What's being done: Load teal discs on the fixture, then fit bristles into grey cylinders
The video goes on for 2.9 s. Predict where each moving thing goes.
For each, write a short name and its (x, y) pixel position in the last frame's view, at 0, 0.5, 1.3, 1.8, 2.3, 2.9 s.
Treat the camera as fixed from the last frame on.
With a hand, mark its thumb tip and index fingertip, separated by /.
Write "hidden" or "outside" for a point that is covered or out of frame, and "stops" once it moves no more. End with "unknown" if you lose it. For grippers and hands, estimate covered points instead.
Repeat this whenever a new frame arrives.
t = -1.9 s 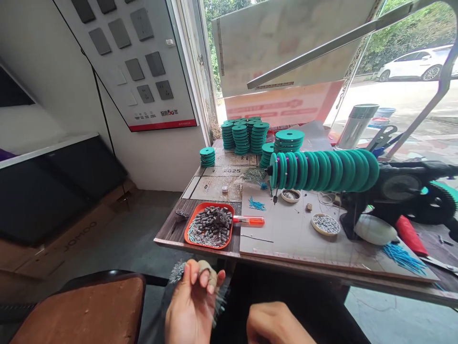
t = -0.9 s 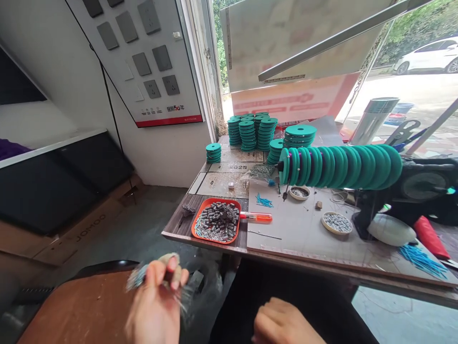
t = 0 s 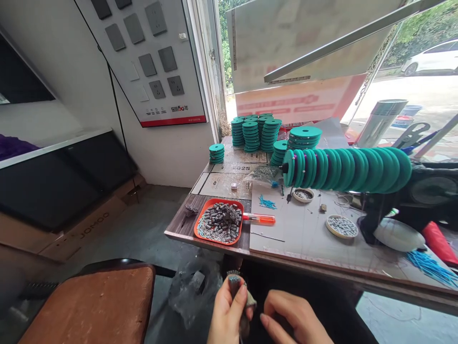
small blue-tipped bristle bundle with beige wrap: (237, 287) (237, 285) (238, 288) (216, 281) (232, 280) (226, 277)
left hand: (248, 282)/(245, 285) (247, 281)/(243, 281) (256, 288)/(250, 296) (213, 266)/(209, 288) (252, 289)/(251, 296) (246, 279)/(243, 282)
right hand: (259, 313)/(273, 330) (259, 314)/(274, 331) (263, 300)/(266, 294) (264, 317)/(277, 320) (265, 305)/(275, 311) (260, 299)/(265, 309)

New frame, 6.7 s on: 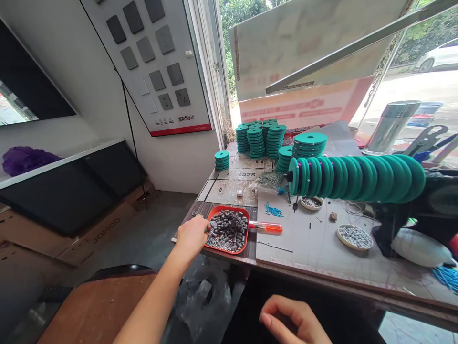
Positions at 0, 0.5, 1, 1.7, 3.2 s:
small blue-tipped bristle bundle with beige wrap: (208, 228) (208, 227) (224, 249) (245, 287) (249, 295)
left hand: (207, 231)/(206, 232) (209, 232)/(205, 234) (237, 260)/(231, 259) (263, 297)/(257, 303) (255, 303)/(254, 308)

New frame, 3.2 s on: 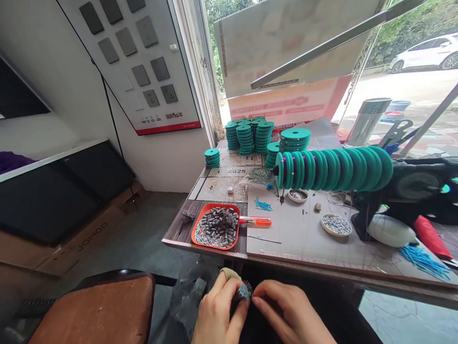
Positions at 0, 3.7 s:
small blue-tipped bristle bundle with beige wrap: (240, 290) (228, 284)
left hand: (246, 297)/(245, 302) (240, 287)/(239, 296)
right hand: (254, 296)/(254, 310) (249, 305)/(236, 275)

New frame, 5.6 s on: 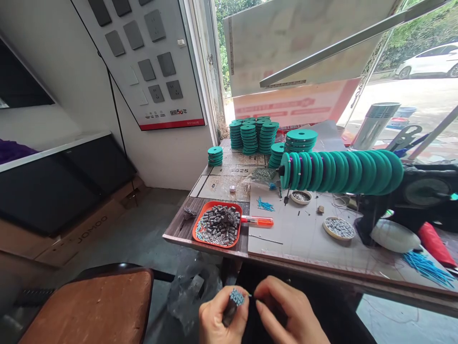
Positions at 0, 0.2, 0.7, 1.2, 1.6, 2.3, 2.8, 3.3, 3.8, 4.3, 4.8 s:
small blue-tipped bristle bundle with beige wrap: (235, 299) (236, 292) (219, 273) (181, 265) (224, 282) (230, 285) (227, 290) (236, 292) (212, 284) (229, 282) (229, 284)
left hand: (253, 291)/(247, 302) (256, 294)/(249, 309) (230, 279)/(231, 292) (190, 257)/(188, 264) (235, 275)/(231, 283) (241, 284)/(238, 290) (243, 285)/(242, 293) (246, 288)/(249, 309) (209, 271)/(211, 293) (243, 280)/(240, 286) (243, 280)/(238, 287)
right hand: (260, 298)/(261, 302) (263, 297)/(256, 290) (255, 309)/(258, 300) (263, 314)/(273, 327) (255, 307)/(262, 322) (252, 304)/(257, 322) (256, 301)/(261, 319) (258, 301)/(266, 297) (255, 308)/(267, 307) (247, 307)/(257, 325) (245, 309)/(255, 329)

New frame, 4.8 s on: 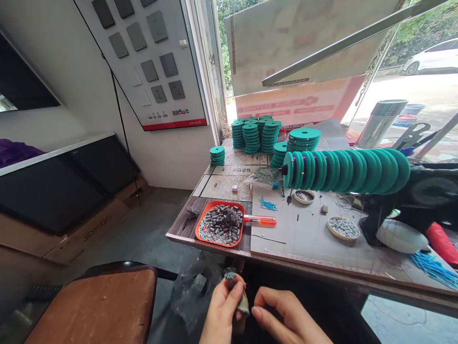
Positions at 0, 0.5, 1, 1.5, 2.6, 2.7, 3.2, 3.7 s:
small blue-tipped bristle bundle with beige wrap: (233, 282) (236, 284) (235, 285) (231, 289) (233, 284) (235, 287) (239, 287) (239, 289)
left hand: (247, 279)/(241, 286) (247, 282)/(244, 287) (249, 285)/(244, 291) (252, 289)/(245, 292) (247, 278)/(242, 289) (250, 284)/(241, 296) (253, 287)/(248, 292) (253, 289)/(248, 291)
right hand: (248, 307)/(258, 327) (247, 306)/(257, 326) (251, 297)/(261, 316) (253, 298)/(257, 295) (262, 309)/(265, 329) (258, 306)/(261, 326) (257, 309)/(253, 325) (257, 298)/(267, 321)

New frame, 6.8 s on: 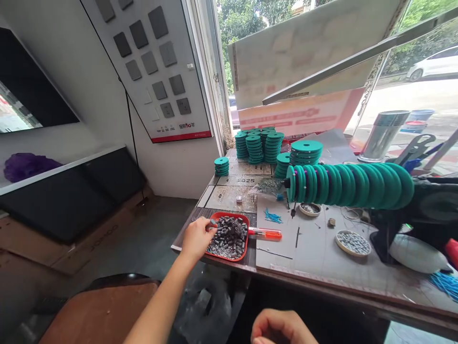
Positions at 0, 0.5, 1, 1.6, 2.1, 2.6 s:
large dark bristle bundle: hidden (195, 216) (206, 234) (249, 293) (239, 297) (246, 297)
left hand: (215, 227)/(217, 228) (197, 217)/(192, 221) (220, 239)/(213, 245) (266, 307)/(257, 307) (261, 298)/(251, 300) (264, 299)/(259, 311)

